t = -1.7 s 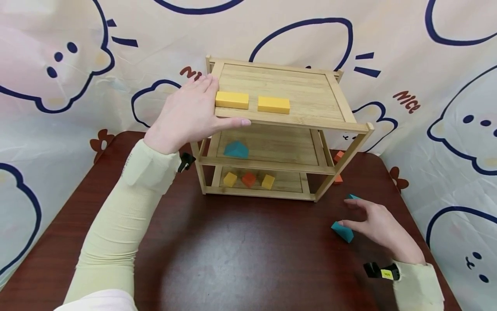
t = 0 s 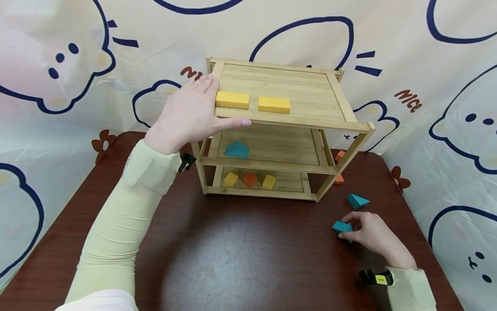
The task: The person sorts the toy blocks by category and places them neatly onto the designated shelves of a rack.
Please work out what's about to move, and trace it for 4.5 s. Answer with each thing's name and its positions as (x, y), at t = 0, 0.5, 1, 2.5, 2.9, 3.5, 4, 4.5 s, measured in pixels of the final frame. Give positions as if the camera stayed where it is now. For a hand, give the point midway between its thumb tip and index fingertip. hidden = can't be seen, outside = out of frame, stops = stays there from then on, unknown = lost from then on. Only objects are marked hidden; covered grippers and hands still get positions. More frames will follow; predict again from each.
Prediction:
teal triangular block: (342, 227) (343, 227) (342, 222) (331, 212) (327, 208) (325, 201) (323, 195) (318, 189)
right hand: (335, 227) (336, 227) (336, 222) (324, 212) (321, 206) (319, 201) (316, 196) (312, 190)

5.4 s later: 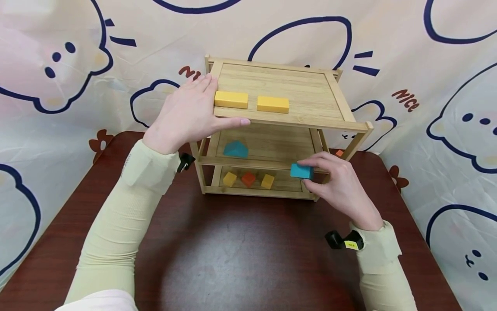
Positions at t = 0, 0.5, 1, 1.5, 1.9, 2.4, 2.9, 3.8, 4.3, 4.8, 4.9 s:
teal triangular block: (302, 171) (292, 163) (281, 153) (275, 147) (270, 147) (268, 151) stops
right hand: (296, 173) (286, 164) (274, 154) (268, 148) (263, 149) (260, 153) (260, 153) (267, 145) (274, 153) (283, 161) (285, 162)

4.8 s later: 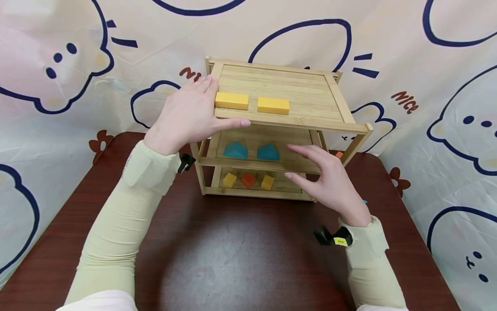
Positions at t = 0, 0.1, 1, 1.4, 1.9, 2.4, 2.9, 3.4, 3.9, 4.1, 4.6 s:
right hand: (283, 162) (285, 163) (300, 164) (310, 163) (335, 159) (358, 158) (368, 157) (364, 166) (350, 191) (348, 197) (348, 200)

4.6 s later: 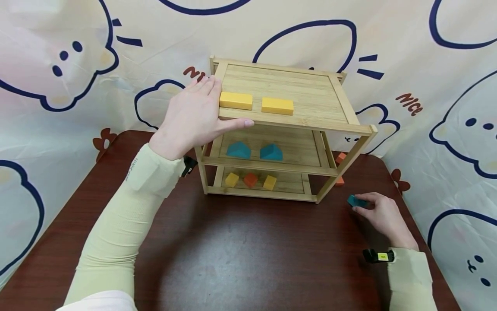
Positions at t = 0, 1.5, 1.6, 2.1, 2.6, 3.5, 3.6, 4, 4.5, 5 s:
teal triangular block: (357, 201) (357, 200) (357, 199) (356, 199) (355, 196) (356, 193) stops
right hand: (351, 201) (352, 199) (352, 199) (351, 198) (350, 195) (351, 192) stops

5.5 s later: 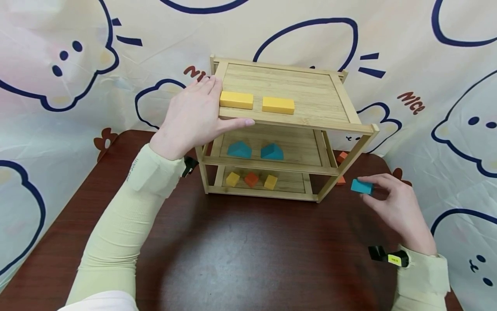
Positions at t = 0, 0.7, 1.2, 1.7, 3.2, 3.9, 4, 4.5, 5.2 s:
teal triangular block: (362, 187) (362, 185) (361, 185) (357, 185) (329, 178) (316, 166) (314, 165) (309, 160) (304, 156)
right hand: (354, 186) (355, 185) (354, 185) (350, 186) (322, 180) (309, 168) (308, 167) (301, 161) (295, 155)

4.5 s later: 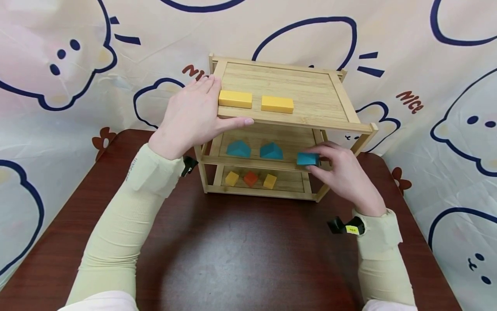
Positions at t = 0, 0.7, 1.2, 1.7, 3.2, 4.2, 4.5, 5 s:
right hand: (300, 160) (294, 154) (292, 154) (293, 152) (333, 168) (368, 160) (369, 157) (362, 152)

